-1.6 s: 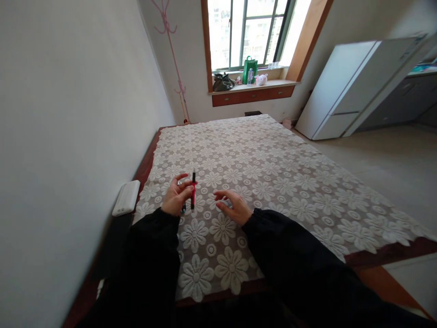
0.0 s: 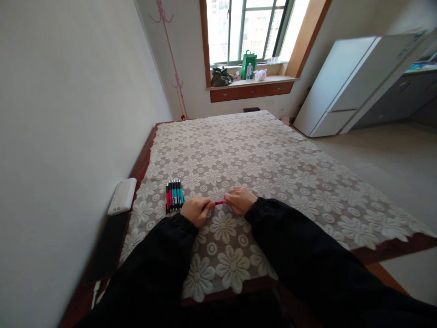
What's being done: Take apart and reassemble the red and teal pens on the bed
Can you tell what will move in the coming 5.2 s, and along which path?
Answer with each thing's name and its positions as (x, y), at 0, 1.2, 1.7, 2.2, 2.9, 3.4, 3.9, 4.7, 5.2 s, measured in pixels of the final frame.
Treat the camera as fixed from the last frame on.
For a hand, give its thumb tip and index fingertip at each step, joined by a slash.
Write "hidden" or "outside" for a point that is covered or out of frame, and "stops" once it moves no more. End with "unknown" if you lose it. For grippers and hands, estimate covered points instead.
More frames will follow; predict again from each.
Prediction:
red pen barrel: (221, 202) (220, 203) (218, 207) (220, 204) (221, 203) (221, 203) (223, 198) (230, 189) (227, 193)
left hand: (214, 203)/(212, 208) (213, 204)/(213, 205) (212, 205)/(208, 216) (214, 205)/(214, 204) (215, 205)/(214, 204) (215, 203)/(214, 204) (212, 202)/(215, 200) stops
right hand: (223, 202)/(228, 204) (221, 205)/(225, 206) (219, 209)/(224, 207) (221, 204)/(226, 204) (221, 205)/(223, 204) (222, 204)/(223, 204) (223, 200)/(223, 199) (231, 190)/(224, 187) (227, 193)/(225, 196)

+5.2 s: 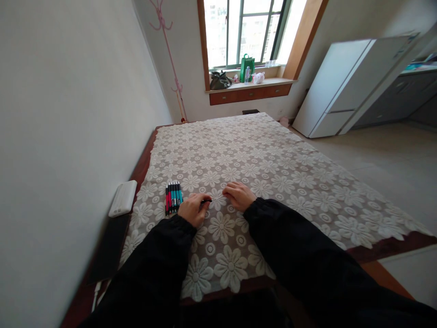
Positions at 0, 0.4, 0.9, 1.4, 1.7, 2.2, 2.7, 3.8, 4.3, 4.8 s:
red pen barrel: (225, 194) (225, 195) (225, 193) (227, 192) (224, 195) (227, 191) (228, 191) (223, 194) (231, 184) (227, 187)
left hand: (208, 203)/(212, 200) (205, 201)/(207, 199) (209, 206)/(209, 206) (205, 206)/(207, 205) (209, 206)/(212, 204) (211, 206)/(212, 206) (209, 203)/(212, 200) (212, 206)/(216, 204) (211, 206)/(217, 204) (214, 209)/(220, 204)
right hand: (225, 195)/(223, 197) (225, 196)/(224, 198) (225, 200)/(226, 202) (228, 192)/(225, 192) (229, 193)/(221, 196) (229, 191)/(224, 190) (231, 189)/(228, 189) (230, 194)/(219, 191) (230, 186)/(230, 176) (227, 191)/(226, 184)

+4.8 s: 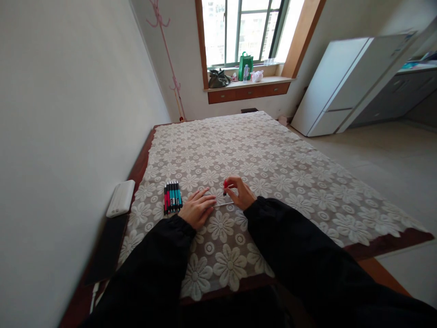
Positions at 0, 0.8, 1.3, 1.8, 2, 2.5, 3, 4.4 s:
red pen barrel: (225, 186) (226, 185) (224, 189) (222, 190) (219, 193) (208, 191) (213, 195) (212, 195)
left hand: (212, 209)/(218, 204) (209, 205)/(214, 201) (206, 201)/(211, 198) (209, 202)/(211, 194) (210, 202)/(213, 196) (203, 197)/(205, 193) (204, 198)/(207, 193) (204, 199)/(204, 195)
right hand: (226, 190)/(225, 183) (227, 189)/(228, 183) (225, 191)/(224, 187) (223, 191)/(229, 189) (221, 195)/(226, 191) (216, 209)/(210, 203) (218, 203)/(214, 199) (227, 191)/(220, 192)

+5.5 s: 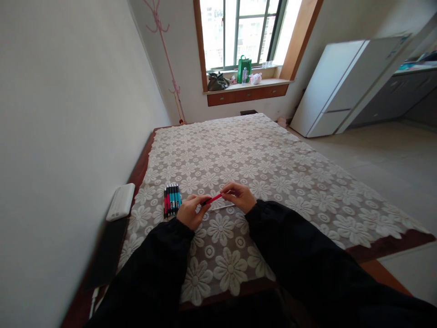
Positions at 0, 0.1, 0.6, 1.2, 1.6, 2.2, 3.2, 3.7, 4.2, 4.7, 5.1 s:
red pen barrel: (215, 198) (215, 199) (214, 201) (206, 197) (197, 190) (209, 194) (211, 195) (214, 197) (214, 198) (213, 200) (209, 199)
thin white ink refill: (221, 207) (221, 207) (221, 207) (221, 207) (221, 207) (222, 190) (230, 183) (226, 189) (225, 193) (224, 196) (216, 198)
left hand: (209, 205)/(211, 198) (209, 205)/(211, 198) (208, 205)/(211, 199) (206, 202)/(206, 197) (202, 196)/(202, 192) (202, 199)/(207, 195) (206, 202)/(209, 197) stops
right hand: (222, 196)/(221, 194) (222, 197)/(221, 195) (221, 200)/(218, 193) (221, 199)/(218, 198) (219, 211)/(218, 208) (226, 193)/(219, 192) (234, 183)/(233, 183) (227, 190)/(226, 189) (225, 194)/(224, 192) (223, 196)/(223, 194) (219, 201)/(217, 193)

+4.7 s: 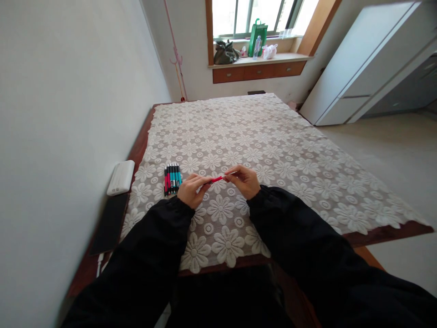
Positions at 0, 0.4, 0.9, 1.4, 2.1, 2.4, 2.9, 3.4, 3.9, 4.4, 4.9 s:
red pen barrel: (214, 180) (210, 180) (198, 173) (198, 175) (205, 182) (205, 184) (204, 184) (206, 187) (209, 189) (210, 189) (201, 181)
thin white ink refill: (229, 175) (219, 178) (199, 163) (196, 163) (217, 177) (216, 177) (216, 178) (215, 184) hidden hidden hidden
left hand: (210, 185)/(214, 180) (208, 184)/(213, 178) (202, 177)/(203, 173) (201, 181)/(202, 174) (208, 182)/(211, 181) (209, 183)/(210, 182) (209, 184)/(210, 184) (211, 187)/(212, 186) (215, 190)/(214, 185) (215, 191)/(217, 184) (206, 181)/(207, 179)
right hand: (226, 177)/(226, 175) (221, 182)/(219, 174) (213, 201)/(206, 194) (216, 194)/(215, 195) (227, 173)/(229, 172) (225, 176)/(224, 175) (223, 178)/(221, 178) (218, 185)/(218, 185) (217, 188)/(216, 186) (216, 188)/(217, 182) (215, 194)/(213, 178)

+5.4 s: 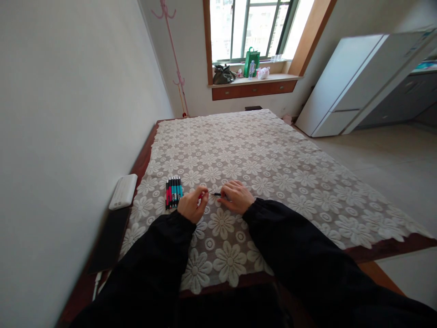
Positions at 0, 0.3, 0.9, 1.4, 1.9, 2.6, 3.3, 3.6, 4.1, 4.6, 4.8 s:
black pen grip section: (218, 194) (220, 193) (226, 185) (222, 186) (222, 189) (218, 191) (217, 194) stops
right hand: (217, 201)/(219, 196) (222, 196)/(217, 193) (228, 183)/(225, 174) (223, 188)/(228, 183) (223, 190)/(224, 186) (220, 194)/(218, 191) (219, 195)/(221, 192) (219, 193)/(222, 196) (219, 196)/(221, 197) (220, 198)/(218, 194) (219, 197)/(220, 200)

